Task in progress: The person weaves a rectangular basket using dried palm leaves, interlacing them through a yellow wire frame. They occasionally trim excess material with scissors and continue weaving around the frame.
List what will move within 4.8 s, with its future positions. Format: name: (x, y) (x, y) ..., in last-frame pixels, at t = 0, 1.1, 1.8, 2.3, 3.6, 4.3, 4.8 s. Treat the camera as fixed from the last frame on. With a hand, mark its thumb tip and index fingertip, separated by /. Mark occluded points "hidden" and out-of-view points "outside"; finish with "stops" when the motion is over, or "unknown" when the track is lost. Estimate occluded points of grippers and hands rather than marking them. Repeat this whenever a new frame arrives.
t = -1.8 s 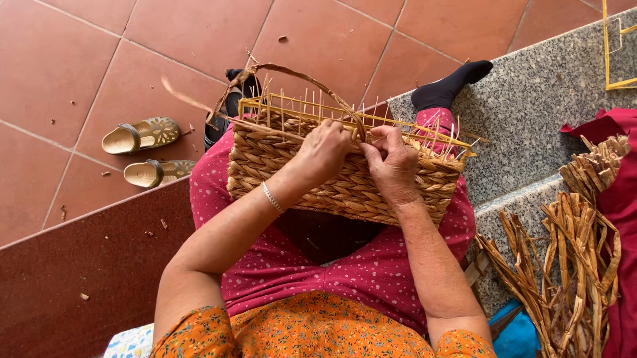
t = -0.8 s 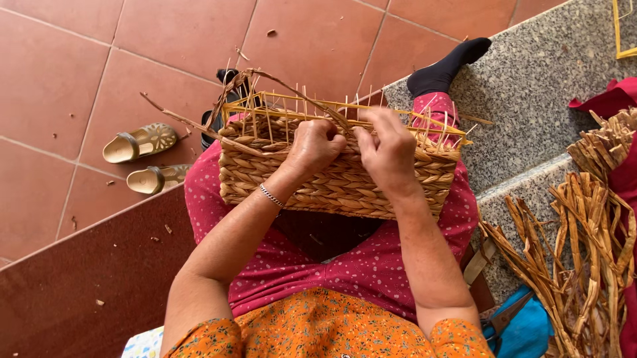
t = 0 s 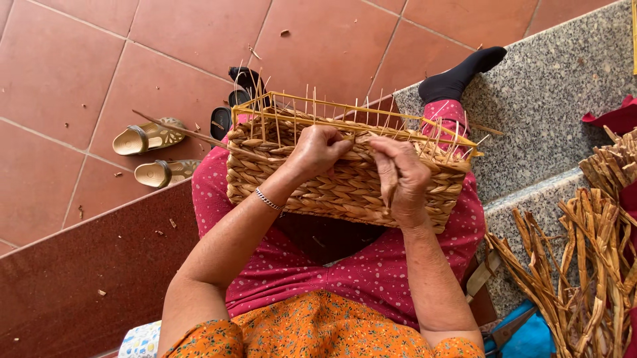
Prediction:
woven basket with yellow wire frame: (346, 166) (341, 167) (352, 162) (350, 158) (348, 153) (358, 155) (344, 155)
left hand: (351, 141)/(343, 149) (339, 149)/(341, 151) (267, 135)/(274, 139) (189, 138)/(211, 145) (228, 175)/(223, 171) (270, 154)/(270, 151) (245, 146)/(235, 143)
right hand: (372, 150)/(372, 143) (469, 144)/(468, 150) (415, 153)/(417, 147) (348, 141)/(353, 114) (352, 141)/(343, 125) (371, 139)/(367, 139) (465, 170)/(480, 157)

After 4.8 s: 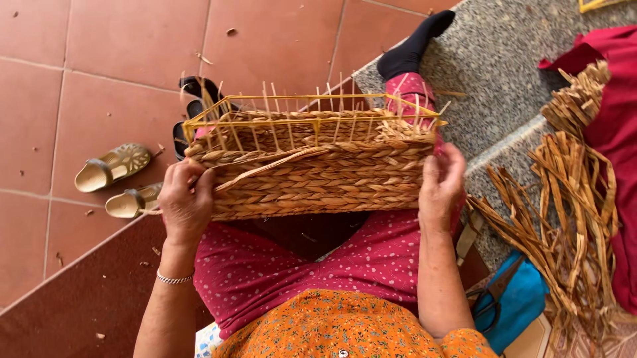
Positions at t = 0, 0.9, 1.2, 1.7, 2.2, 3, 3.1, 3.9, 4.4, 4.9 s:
woven basket with yellow wire frame: (313, 159) (293, 160) (290, 158) (300, 163) (320, 165) (320, 165) (320, 165) (313, 156) (318, 156) (317, 160)
long dried palm leaf strand: hidden hidden hidden (561, 270) (500, 283) (149, 242) (99, 253) (280, 265) (258, 256) (222, 248)
left hand: (210, 169)/(199, 169) (196, 198)/(187, 205) (194, 195)/(185, 202) (229, 199)/(220, 193) (427, 260)/(431, 245) outside/(35, 239) outside (305, 181)/(303, 163) (288, 166)/(286, 157) (296, 185)/(293, 182)
right hand: (428, 154)/(441, 138) (491, 208)/(494, 205) (488, 217)/(490, 219) (534, 237)/(539, 232) (447, 250)/(461, 252) (454, 221)/(461, 212) (390, 202)/(389, 193) (312, 185)/(310, 182) (308, 166)/(303, 161) (304, 161)/(305, 155)

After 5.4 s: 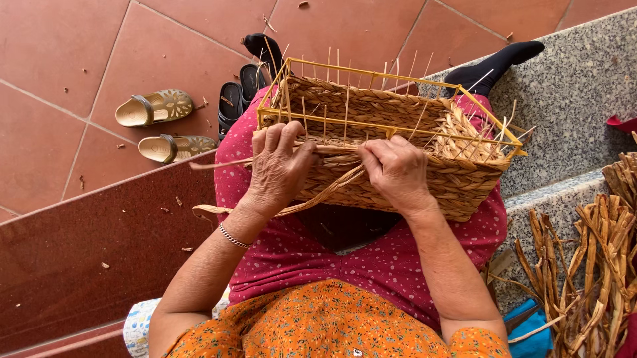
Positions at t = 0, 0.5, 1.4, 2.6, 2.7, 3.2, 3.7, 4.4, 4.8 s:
long dried palm leaf strand: (289, 210) (272, 206) (229, 151) (256, 141) (259, 142) (249, 147) (255, 175) (263, 159) (270, 170)
left hand: (311, 159)/(307, 145) (314, 172)/(312, 163) (353, 131)/(342, 135) (300, 166)/(297, 146) (309, 176)/(303, 157) (307, 156)/(314, 149) (322, 146)/(327, 146) (285, 161)/(292, 151) (207, 149)/(196, 126)
right hand: (360, 150)/(365, 150) (362, 134)/(376, 127) (365, 149)/(362, 143) (354, 130)/(355, 126) (350, 133)/(344, 130) (344, 146)/(342, 139) (346, 146)/(345, 139) (338, 134)/(344, 140) (339, 130)/(352, 123)

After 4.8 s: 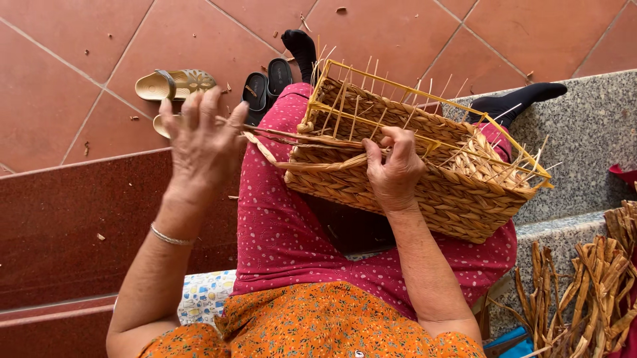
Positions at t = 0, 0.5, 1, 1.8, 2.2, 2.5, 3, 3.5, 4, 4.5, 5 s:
long dried palm leaf strand: (294, 166) (264, 131) (271, 122) (269, 138) (262, 140) (268, 133) (264, 142) (267, 174) (281, 175) (270, 173) (283, 166)
left hand: (241, 134)/(238, 110) (305, 138)/(304, 132) (348, 131)/(340, 130) (301, 144)/(304, 141) (317, 162)/(310, 150) (306, 150)/(311, 144) (322, 142)/(323, 135) (311, 142)/(324, 145) (294, 136)/(296, 122) (270, 125)/(261, 125) (283, 165)/(283, 159)
right hand: (368, 138)/(382, 134) (353, 156)/(350, 144) (360, 148)/(356, 141) (351, 137)/(356, 144) (352, 130)/(356, 127) (344, 150)/(341, 134) (343, 143)/(343, 137) (340, 137)/(338, 124) (336, 137)/(337, 137) (334, 129)/(337, 133) (331, 130)/(324, 122)

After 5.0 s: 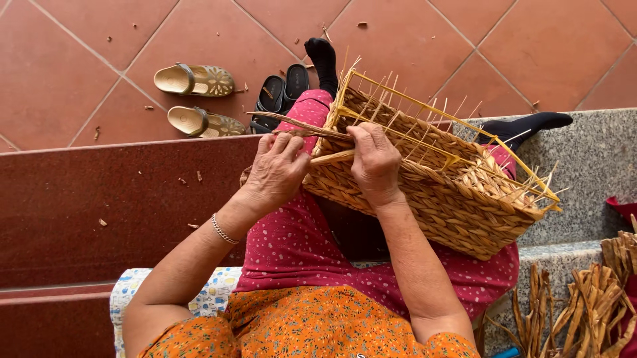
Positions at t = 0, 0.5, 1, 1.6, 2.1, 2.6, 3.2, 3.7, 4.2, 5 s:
woven basket with yellow wire frame: (428, 171) (415, 169) (420, 171) (414, 172) (419, 173) (400, 174) (408, 172) (406, 167) (421, 166) (427, 177)
long dried palm leaf strand: (304, 164) (279, 149) (310, 191) (282, 96) (276, 113) (249, 102) (296, 150) (302, 147) stops
left hand: (303, 164)/(304, 157) (341, 133)/(339, 119) (330, 154)/(332, 144) (306, 119)/(286, 81) (312, 172)/(312, 149) (311, 132)/(309, 124) (329, 122)/(338, 114) (326, 114)/(329, 106) (323, 116)/(328, 111) (292, 95)/(302, 106)
right hand: (356, 135)/(351, 126) (352, 144)/(349, 137) (345, 134)/(345, 129) (341, 133)/(343, 132) (343, 129)/(341, 124) (333, 129)/(339, 119) (326, 135)/(333, 122) (315, 147)/(325, 123) (524, 223)/(533, 220) (509, 211)/(527, 211)

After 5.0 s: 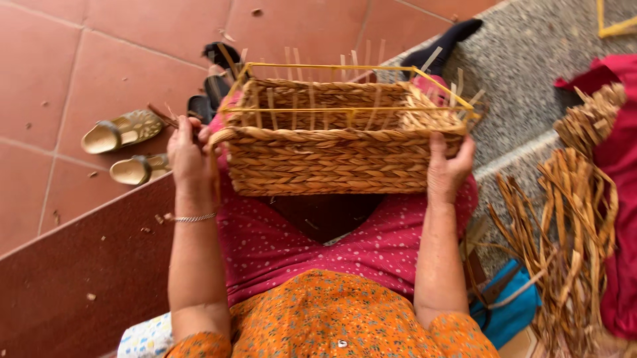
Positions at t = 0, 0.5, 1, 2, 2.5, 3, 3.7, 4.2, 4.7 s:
woven basket with yellow wire frame: (343, 136) (310, 133) (293, 129) (280, 140) (356, 158) (355, 181) (337, 178) (340, 178) (329, 167)
long dried palm leaf strand: (213, 154) (193, 171) (163, 157) (253, 21) (407, 95) (390, 174) (464, 162) (381, 196) (354, 194)
left hand: (178, 114)/(194, 121) (159, 141)/(182, 143) (174, 152)/(172, 156) (195, 146)/(188, 120) (288, 205)/(241, 158) (297, 229)/(260, 190) (398, 173)/(399, 148) (392, 231)/(405, 210) (335, 199)/(337, 199)
right hand: (436, 135)/(460, 126) (240, 140)/(232, 132) (219, 122)/(217, 113) (347, 68)/(374, 63) (478, 132)/(492, 130) (435, 189)/(443, 182) (430, 186)/(432, 179) (413, 192)/(408, 184) (404, 178)/(415, 180)

